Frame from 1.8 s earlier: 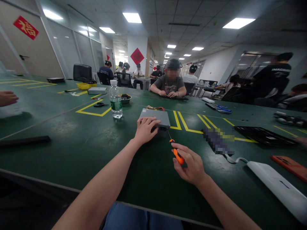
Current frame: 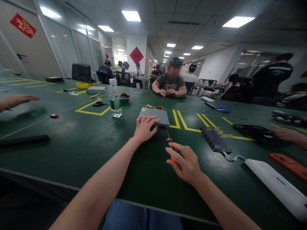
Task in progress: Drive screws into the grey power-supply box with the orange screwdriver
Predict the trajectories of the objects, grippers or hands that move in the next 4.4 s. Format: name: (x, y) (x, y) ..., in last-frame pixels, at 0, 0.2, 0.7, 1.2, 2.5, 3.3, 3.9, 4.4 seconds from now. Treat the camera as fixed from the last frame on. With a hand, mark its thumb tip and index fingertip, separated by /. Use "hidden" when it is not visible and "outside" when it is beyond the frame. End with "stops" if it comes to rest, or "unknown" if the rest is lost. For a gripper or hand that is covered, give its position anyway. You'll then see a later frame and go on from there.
right hand: (172, 162)/(169, 152) (174, 158)/(174, 152) (172, 162)/(169, 151) (179, 158)/(174, 151) (170, 164)/(172, 154) (171, 161)/(168, 153) (170, 158)/(171, 154) (173, 158)/(172, 153)

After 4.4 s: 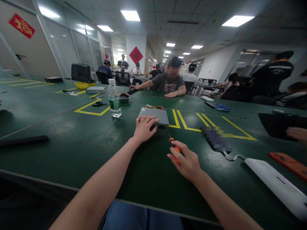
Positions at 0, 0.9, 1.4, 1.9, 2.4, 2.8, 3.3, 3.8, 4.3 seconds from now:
orange and black screwdriver: (175, 147) (174, 146) (172, 145) (171, 143) (172, 148) (170, 149) (163, 149) stops
right hand: (172, 157)/(172, 153) (174, 158)/(172, 154) (178, 155)/(173, 151) (176, 151)/(175, 152) (170, 152)/(175, 151) (172, 144)/(168, 147) (162, 143)/(165, 148) stops

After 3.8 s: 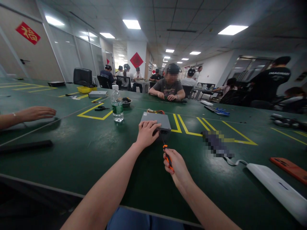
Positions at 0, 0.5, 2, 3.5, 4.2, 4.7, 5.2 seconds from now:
orange and black screwdriver: (166, 153) (167, 154) (161, 151) stops
right hand: (167, 150)/(168, 154) (167, 150)/(169, 153) (166, 168)/(161, 166) (156, 172)/(155, 160) (160, 170)/(159, 160) (159, 170)/(158, 158) (158, 170)/(155, 157)

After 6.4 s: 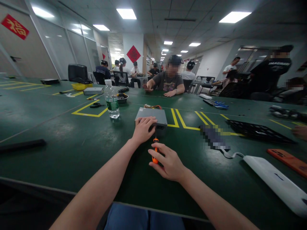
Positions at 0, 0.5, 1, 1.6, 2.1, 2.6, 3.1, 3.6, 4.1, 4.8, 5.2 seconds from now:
orange and black screwdriver: (156, 148) (160, 148) (169, 149) (169, 149) (169, 149) (170, 148) (172, 147) (155, 157) (158, 158) (172, 140) (172, 142)
right hand: (154, 165)/(152, 153) (157, 156)/(158, 153) (168, 154)/(167, 154) (169, 153)/(168, 154) (168, 156)/(167, 155) (167, 155)/(168, 155) (169, 156)/(168, 152) (162, 159)/(161, 152) (162, 161)/(155, 155) (175, 151)/(172, 150) (175, 152)/(171, 150)

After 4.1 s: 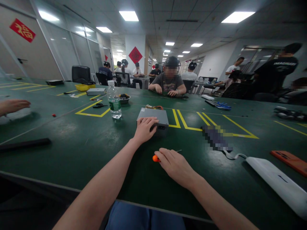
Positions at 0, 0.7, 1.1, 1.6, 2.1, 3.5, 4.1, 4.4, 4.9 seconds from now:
orange and black screwdriver: (160, 158) (174, 141) (174, 142) (174, 141) (174, 143) (172, 147) (173, 145) (171, 146) (171, 145)
right hand: (164, 160)/(157, 155) (177, 151)/(173, 150) (176, 152)/(172, 150) (177, 152)/(174, 150) (176, 153)/(172, 150) (173, 154)/(170, 151) (170, 155)/(171, 149) (171, 156)/(168, 152) (168, 155)/(170, 150)

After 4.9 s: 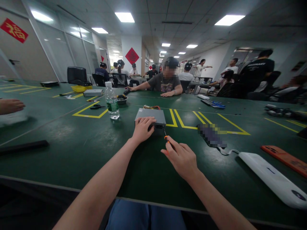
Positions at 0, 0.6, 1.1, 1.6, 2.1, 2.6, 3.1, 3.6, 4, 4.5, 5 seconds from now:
orange and black screwdriver: (168, 142) (168, 144) (161, 146) (159, 143) (156, 144) stops
left hand: (155, 128)/(159, 124) (155, 129)/(159, 124) (155, 128)/(158, 124) (155, 128)/(158, 124) (155, 128)/(159, 123) (157, 131)/(159, 124) (156, 130)/(158, 132) (154, 129)/(158, 120) (155, 128)/(159, 122) stops
right hand: (166, 152)/(167, 148) (167, 152)/(169, 148) (161, 152)/(161, 150) (160, 151)/(159, 149) (155, 159)/(152, 150) (158, 159)/(154, 150) (157, 160)/(152, 150) (156, 161)/(153, 149) (153, 161)/(155, 153) (152, 163)/(154, 153) (154, 159)/(156, 150)

